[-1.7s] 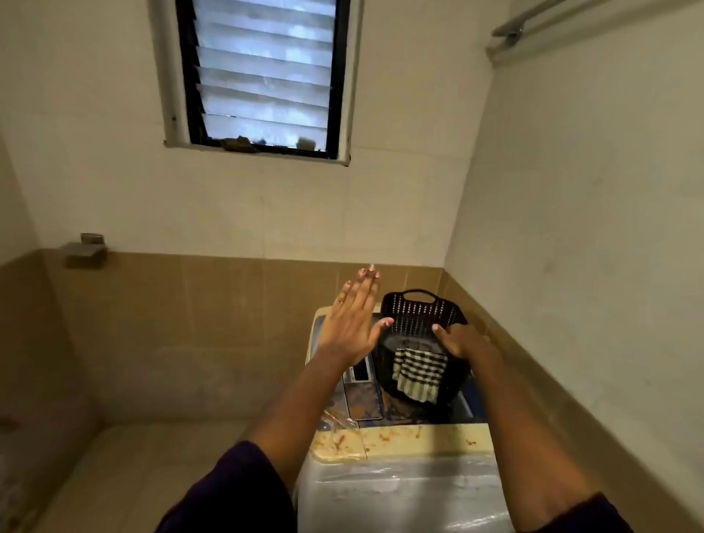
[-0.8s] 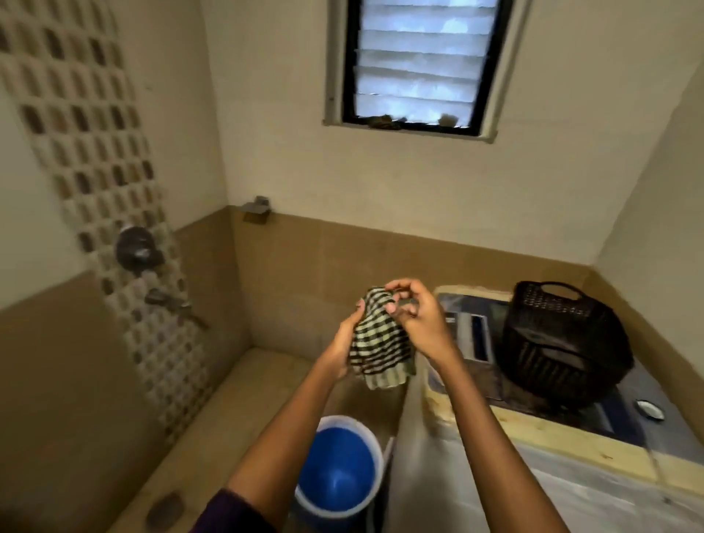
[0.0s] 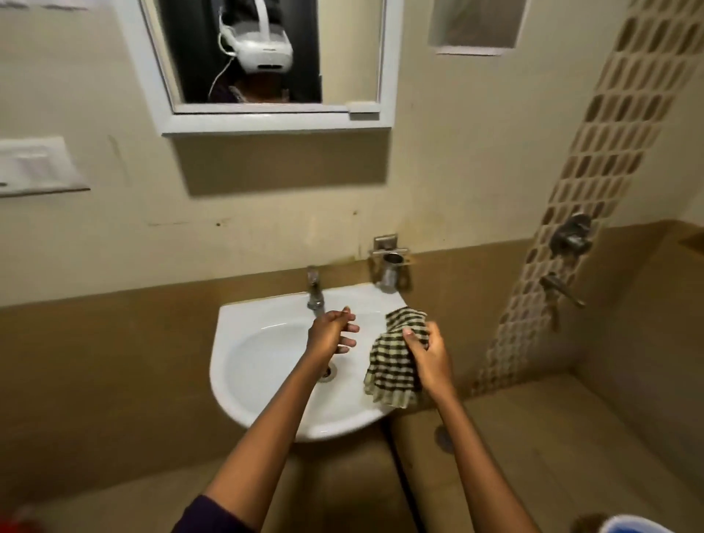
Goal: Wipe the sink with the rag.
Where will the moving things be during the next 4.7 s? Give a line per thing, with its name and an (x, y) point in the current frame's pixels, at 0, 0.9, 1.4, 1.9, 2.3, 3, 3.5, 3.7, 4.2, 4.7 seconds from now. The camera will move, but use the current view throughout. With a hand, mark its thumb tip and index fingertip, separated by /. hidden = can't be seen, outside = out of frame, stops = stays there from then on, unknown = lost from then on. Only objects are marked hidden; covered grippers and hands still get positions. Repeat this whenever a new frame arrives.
black and cream checkered rag: (396, 358) (384, 320) (362, 289) (331, 306) (294, 305) (231, 324) (262, 418) (315, 423) (394, 352) (360, 372)
left hand: (350, 310)/(356, 319) (262, 302)/(268, 302) (236, 301)/(243, 302) (246, 290)/(253, 291) (230, 306)/(236, 305) (199, 342)/(206, 339) (229, 345)/(213, 347) (232, 358)/(211, 345) stops
right hand: (398, 328)/(408, 329) (387, 307)/(398, 305) (351, 292)/(355, 296) (324, 320)/(318, 306) (299, 318)/(294, 305) (214, 337)/(216, 330) (268, 444)/(246, 439) (337, 440)/(321, 445) (406, 355)/(404, 358) (366, 372)/(350, 363)

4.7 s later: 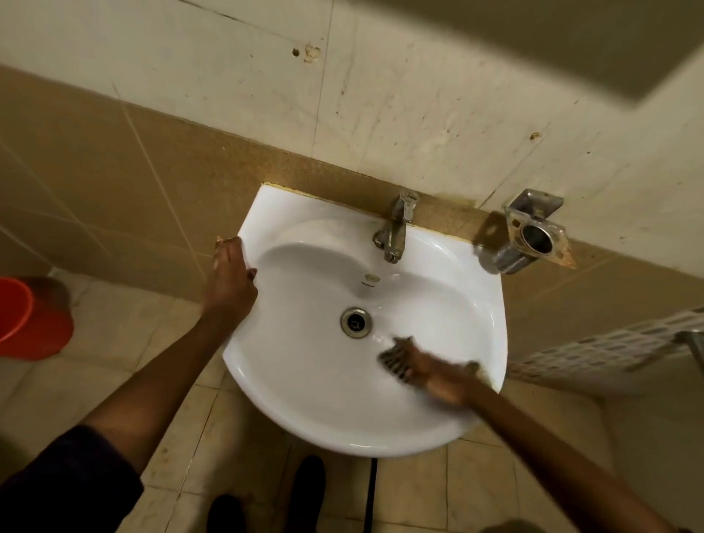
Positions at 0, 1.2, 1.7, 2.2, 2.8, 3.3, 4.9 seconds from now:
black and cream checkered rag: (403, 360) (379, 352) (318, 292) (334, 311) (365, 311) (411, 309) hidden
left hand: (248, 270)/(238, 241) (258, 253)/(234, 234) (255, 252)/(233, 234) (258, 254)/(233, 234) stops
right hand: (412, 371)/(396, 344) (375, 362)/(363, 340) (320, 313)/(323, 282) (341, 335)/(324, 299) (377, 329)/(354, 297) (419, 321)/(406, 315) unknown

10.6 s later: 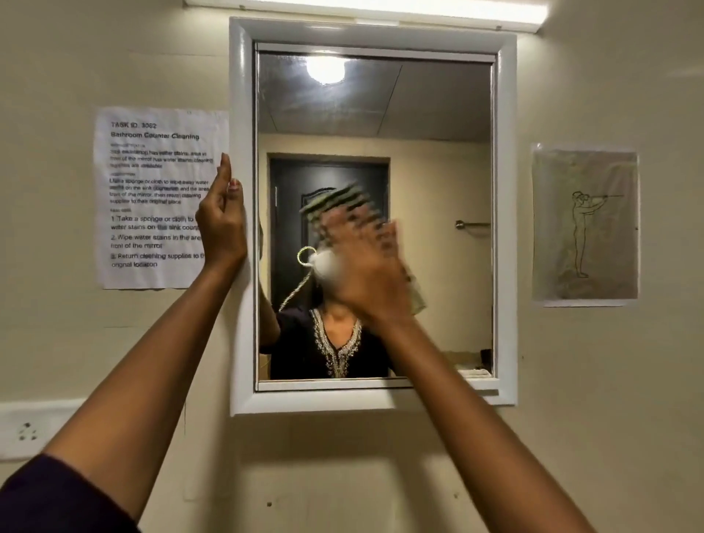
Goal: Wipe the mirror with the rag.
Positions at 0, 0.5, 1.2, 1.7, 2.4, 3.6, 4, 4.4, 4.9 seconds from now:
black and cream checkered rag: (352, 229) (360, 199) (440, 306) (502, 389) (257, 390) (441, 396) (525, 332) (513, 391) (297, 519)
left hand: (234, 183)/(223, 158) (224, 182)/(226, 163) (244, 207)/(215, 179) (244, 207)/(215, 180) (242, 209)/(214, 180) (239, 211)/(216, 183) (239, 210)/(214, 182) (240, 212)/(216, 184) (224, 276)/(224, 246)
right hand: (338, 261)/(337, 210) (335, 218)/(344, 168) (454, 332)/(430, 289) (503, 426)/(509, 373) (263, 425)/(240, 395) (474, 420)/(440, 397) (554, 371)/(531, 330) (510, 452)/(507, 391) (344, 528)/(291, 465)

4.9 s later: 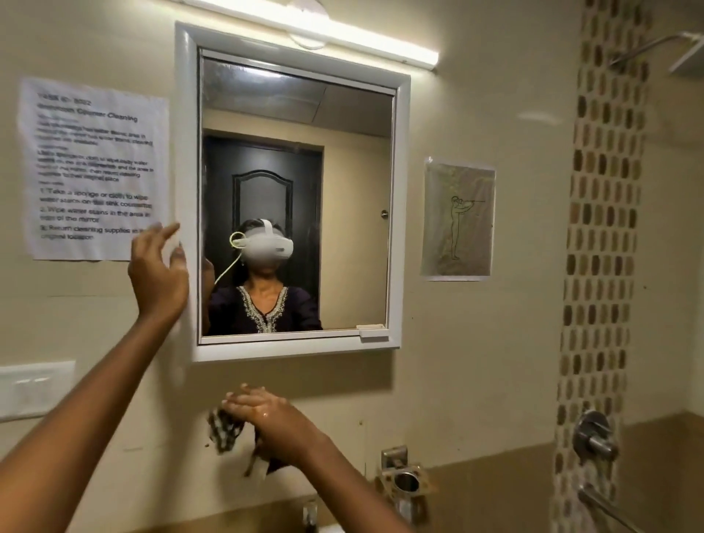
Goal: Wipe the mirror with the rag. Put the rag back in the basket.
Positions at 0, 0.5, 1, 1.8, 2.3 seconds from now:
black and cream checkered rag: (236, 432) (346, 384) outside hidden hidden
left hand: (175, 248)/(173, 223) (329, 345)/(354, 376) (656, 463)/(653, 466) unknown
right hand: (273, 435)/(231, 396) (375, 395)/(349, 353) (661, 482)/(666, 455) unknown

